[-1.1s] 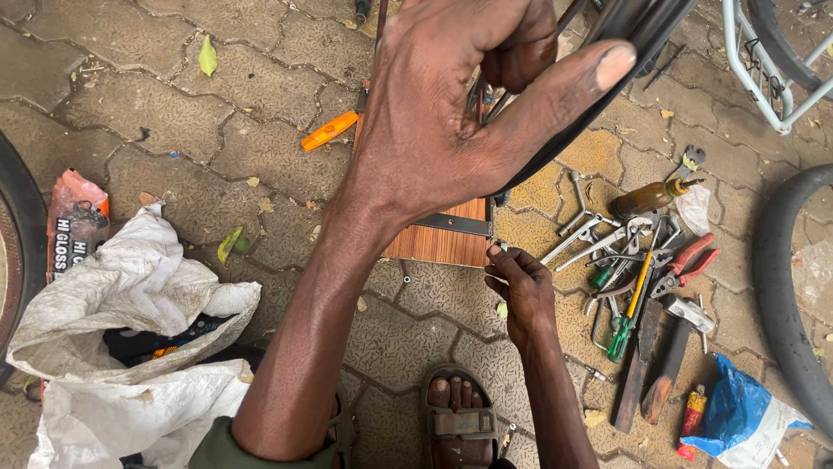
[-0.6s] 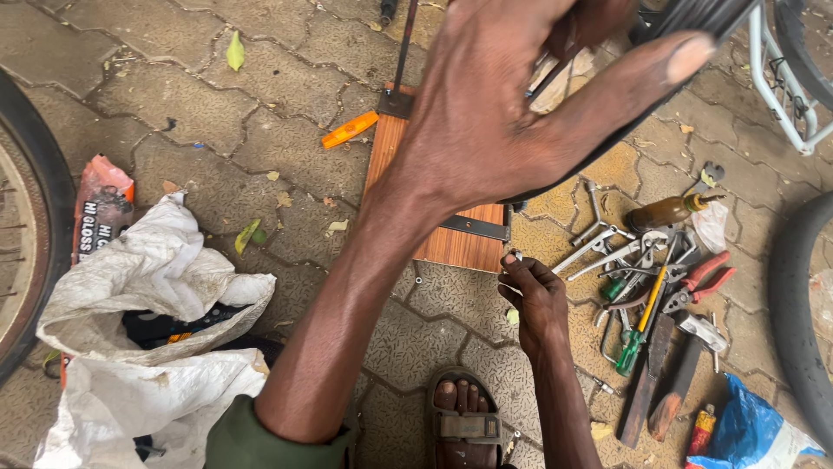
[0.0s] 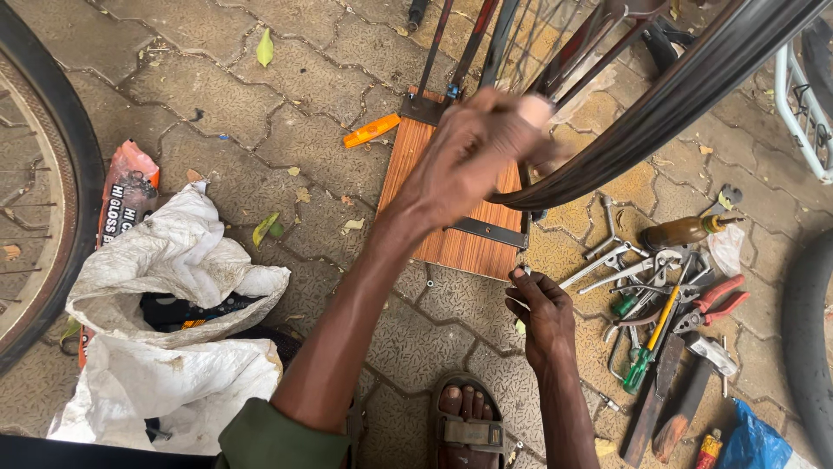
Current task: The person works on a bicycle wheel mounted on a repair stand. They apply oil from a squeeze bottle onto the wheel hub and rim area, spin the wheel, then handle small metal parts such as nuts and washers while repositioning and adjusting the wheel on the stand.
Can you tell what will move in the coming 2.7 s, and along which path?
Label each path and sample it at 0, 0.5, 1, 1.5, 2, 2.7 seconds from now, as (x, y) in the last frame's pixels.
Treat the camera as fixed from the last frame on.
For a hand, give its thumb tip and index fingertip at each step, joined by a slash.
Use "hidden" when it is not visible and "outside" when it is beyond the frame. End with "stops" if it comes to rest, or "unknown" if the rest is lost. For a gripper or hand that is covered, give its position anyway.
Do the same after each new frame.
black bicycle wheel: (664, 104) (656, 111) (673, 101) (684, 99) (735, 46) (558, 88)
silver metal ring washer: (525, 270) (523, 273) (520, 275) (524, 272) (525, 271) (552, 192)
left hand: (538, 122)/(549, 160) (634, 102)/(587, 97) (639, 157)/(565, 156) (733, 68)/(659, 51) (687, 104)/(663, 87) (465, 214)/(478, 186)
right hand: (518, 275)/(518, 280) (516, 277)/(515, 281) (514, 280)/(514, 286) (517, 277)/(516, 282) (521, 275)/(516, 281) (533, 211)/(576, 178)

